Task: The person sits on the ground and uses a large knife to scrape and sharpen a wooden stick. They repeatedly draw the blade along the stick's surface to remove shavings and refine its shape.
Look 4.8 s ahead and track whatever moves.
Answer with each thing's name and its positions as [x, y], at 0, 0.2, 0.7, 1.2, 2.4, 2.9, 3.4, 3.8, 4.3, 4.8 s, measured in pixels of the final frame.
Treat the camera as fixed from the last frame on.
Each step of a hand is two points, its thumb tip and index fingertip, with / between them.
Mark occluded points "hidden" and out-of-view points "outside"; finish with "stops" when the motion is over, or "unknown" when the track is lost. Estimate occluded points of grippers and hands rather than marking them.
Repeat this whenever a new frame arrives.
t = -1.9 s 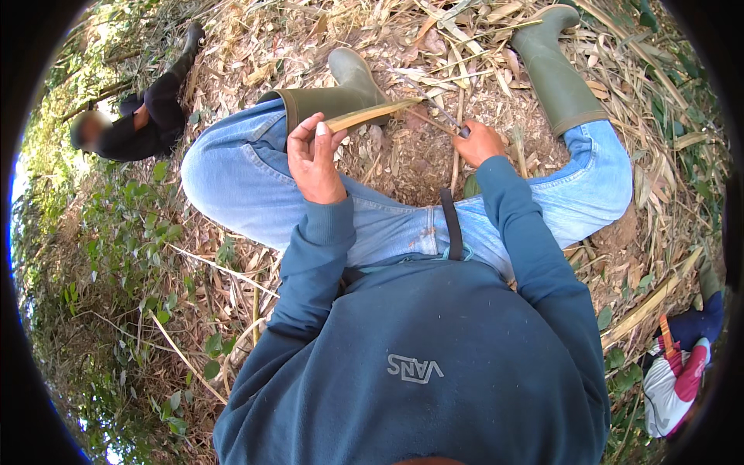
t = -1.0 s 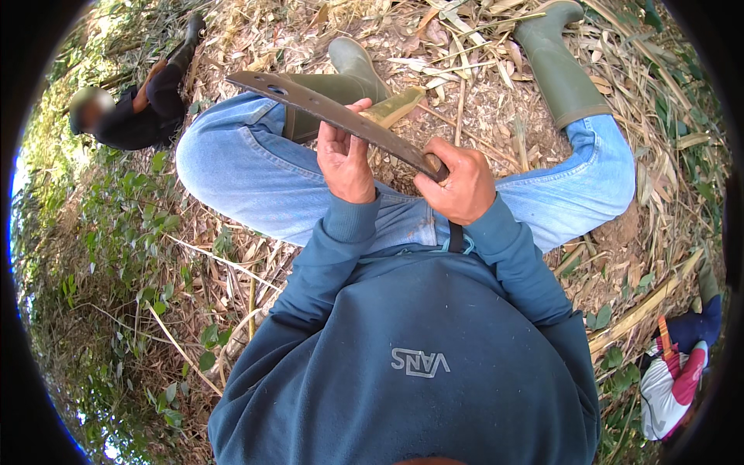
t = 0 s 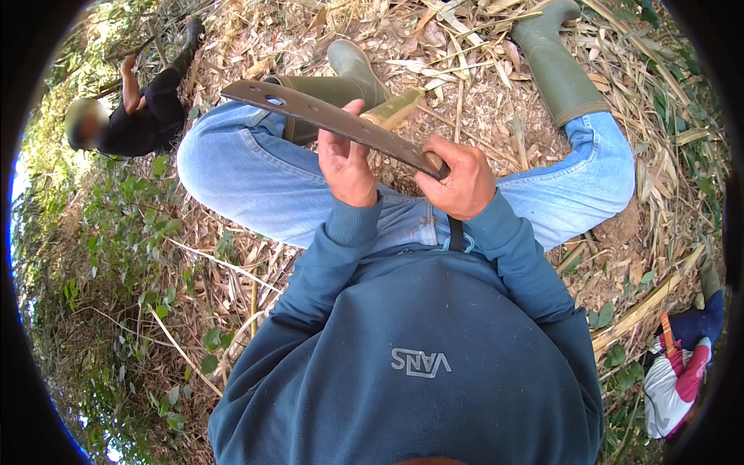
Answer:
large machete knife: [344, 123] [341, 126] [353, 112] [379, 101] [425, 66] [340, 113] [339, 118] [342, 122] [337, 122] [385, 107]
flat bamboo stick: [386, 110] [393, 103] [393, 103] [393, 103] [375, 99] [385, 106] stops
left hand: [352, 127]/[337, 111] [168, 238]/[117, 224] outside [339, 53]/[310, 36] [330, 111]/[326, 97] [353, 124]/[347, 104] [360, 126]/[351, 105] [363, 126]/[354, 107] [112, 277]/[43, 264] [315, 31]/[267, 6]
right hand: [419, 175]/[428, 158] [423, 175]/[433, 159] [431, 160]/[439, 146] [438, 144]/[445, 135] [454, 114]/[462, 112] [409, 168]/[420, 156] [412, 173]/[420, 156] [414, 170]/[422, 148] [411, 162]/[417, 144] [435, 145]/[445, 137]

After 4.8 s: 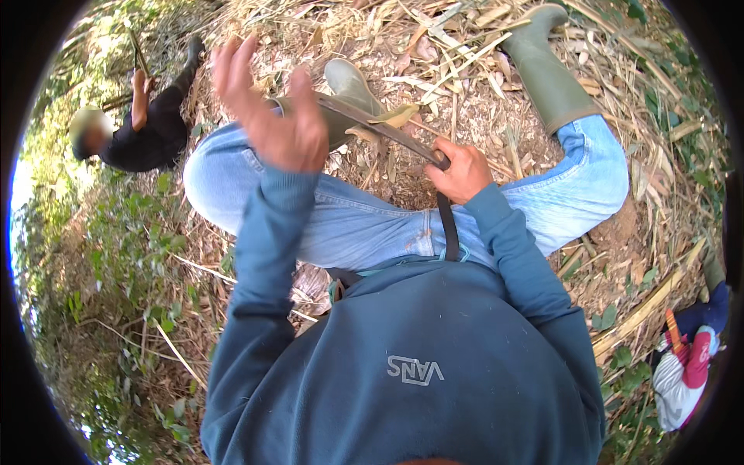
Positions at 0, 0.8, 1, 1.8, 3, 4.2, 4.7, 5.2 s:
large machete knife: [378, 127] [422, 106] [424, 102] [331, 130] [366, 143] [432, 98] [336, 120] [337, 130]
flat bamboo stick: [385, 121] [364, 111] [360, 109] [377, 124] [383, 129] [357, 115] [375, 123] [377, 126]
left hand: [306, 59]/[259, 37] [336, 120]/[318, 107] [325, 119]/[309, 106] [363, 150]/[346, 123] [318, 27]/outside [318, 124]/[303, 113] [362, 140]/[344, 122] [362, 147]/[344, 124]
right hand: [428, 161]/[437, 153] [449, 138]/[457, 136] [449, 134]/[461, 131] [405, 176]/[409, 161] [420, 177]/[426, 166] [455, 133]/[464, 131] [409, 164]/[414, 154] [406, 173]/[411, 159]

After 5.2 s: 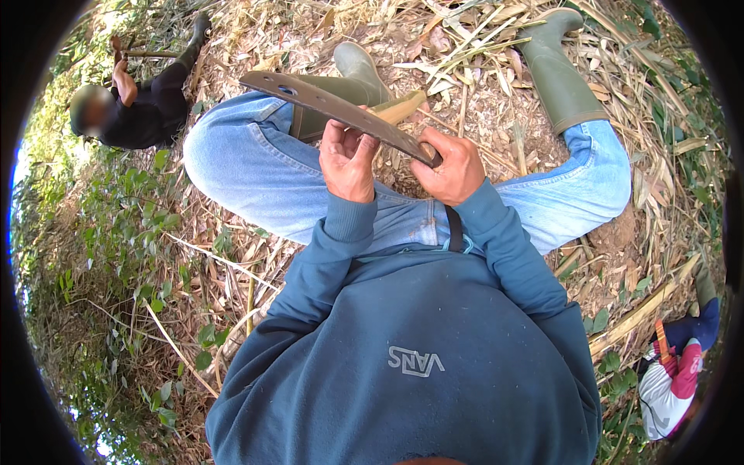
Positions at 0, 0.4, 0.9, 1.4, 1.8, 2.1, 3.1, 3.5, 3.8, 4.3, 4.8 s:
large machete knife: [349, 113] [359, 102] [402, 97] [434, 98] [423, 78] [354, 102] [351, 115] [347, 113] [385, 118] [433, 99] [405, 123]
flat bamboo stick: [391, 112] [395, 100] [395, 100] [376, 105] [374, 112] [387, 109] [392, 112] [387, 109] [387, 109] [380, 97] [380, 109]
left hand: [373, 131]/[356, 107] [341, 129]/[302, 103] [352, 3]/outside [330, 101]/[323, 94] [335, 127]/[331, 110] [358, 127]/[353, 105] [373, 134]/[363, 107] [230, 95]/[123, 74] [343, 15]/outside [341, 93]/[336, 83] [343, 127]/[336, 116]
right hand: [416, 161]/[421, 147] [426, 150]/[431, 139] [442, 146]/[449, 139] [455, 134]/[461, 130] [451, 128]/[460, 128] [415, 159]/[421, 146] [411, 162]/[418, 147] [407, 157]/[414, 144] [427, 154]/[434, 146] [455, 137]/[461, 130] [425, 149]/[431, 145]

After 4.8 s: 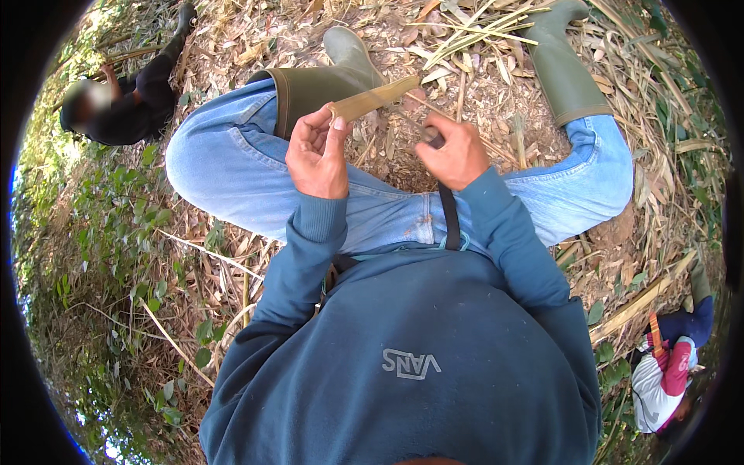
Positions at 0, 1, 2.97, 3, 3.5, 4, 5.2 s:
large machete knife: [401, 114] [414, 97] [391, 94] [386, 94] [401, 88] [370, 105] [428, 79]
flat bamboo stick: [374, 99] [372, 107] [378, 112] [379, 113] [371, 112] [374, 107] [371, 104]
left hand: [334, 120]/[327, 108] [333, 132]/[324, 125] [335, 148]/[325, 142] [336, 148]/[325, 142] [318, 136]/[318, 118] [318, 132]/[315, 121] [311, 127]/[312, 116]
right hand: [423, 143]/[429, 137] [435, 128]/[441, 128] [432, 128]/[436, 126] [433, 128]/[437, 126] [430, 126]/[435, 124] [427, 142]/[432, 138] [450, 119]/[455, 123]

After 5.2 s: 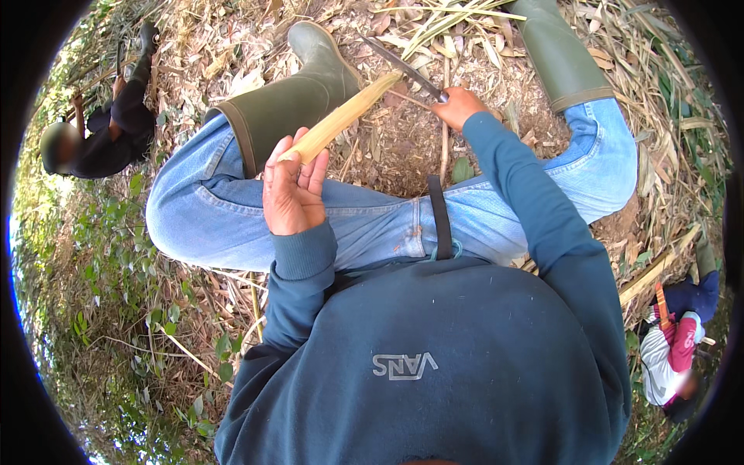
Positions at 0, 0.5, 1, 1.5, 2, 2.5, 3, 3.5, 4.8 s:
large machete knife: [406, 69] [371, 98] [359, 99] [379, 81] [381, 82] [384, 86] [392, 80] [341, 113] [377, 87]
left hand: [283, 158]/[284, 139] [304, 168]/[307, 147] [309, 160]/[308, 138] [321, 167]/[317, 140] [307, 155]/[309, 131] [313, 154]/[313, 130] [311, 149]/[310, 125] [282, 151]/[291, 132] [274, 146]/[283, 130]
right hand: [435, 111]/[440, 113] [407, 140]/[418, 136] [410, 137]/[418, 132] [413, 124]/[421, 123] [416, 124]/[423, 125] [412, 124]/[421, 121] [416, 116]/[424, 116] [405, 142]/[413, 137] [423, 130]/[428, 127]

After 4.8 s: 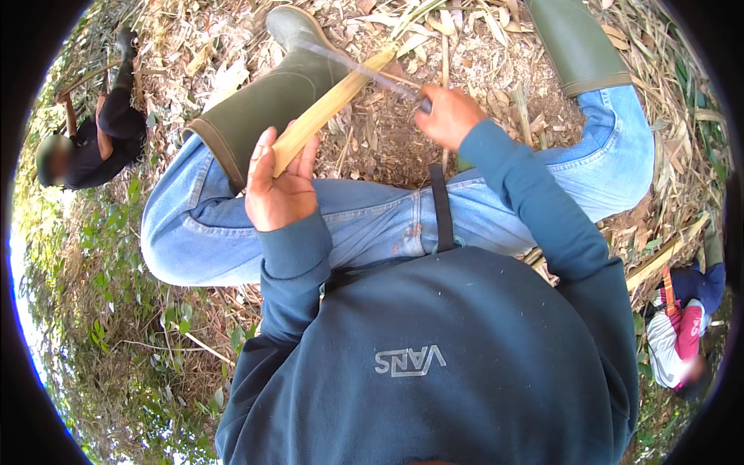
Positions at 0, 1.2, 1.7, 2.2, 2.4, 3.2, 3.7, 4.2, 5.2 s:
large machete knife: [370, 73] [375, 67] [373, 63] [372, 65] [389, 59] [373, 57] [366, 69] [352, 70] [396, 56]
flat bamboo stick: [327, 109] [319, 103] [324, 112] [321, 106] [325, 108] [343, 114] [321, 109] [317, 97] [315, 95]
left hand: [260, 154]/[269, 133] [249, 144]/[258, 129] [267, 148]/[271, 128] [270, 143]/[273, 122] [283, 140]/[287, 119] [317, 148]/[323, 137] [265, 144]/[271, 124] [243, 137]/[252, 125] [239, 130]/[245, 127]
right hand: [423, 118]/[429, 113] [429, 113]/[436, 108] [414, 111]/[422, 107] [422, 108]/[430, 106] [429, 106]/[438, 104] [421, 105]/[430, 105] [410, 113]/[419, 107] [403, 114]/[412, 109] [428, 98]/[437, 96]

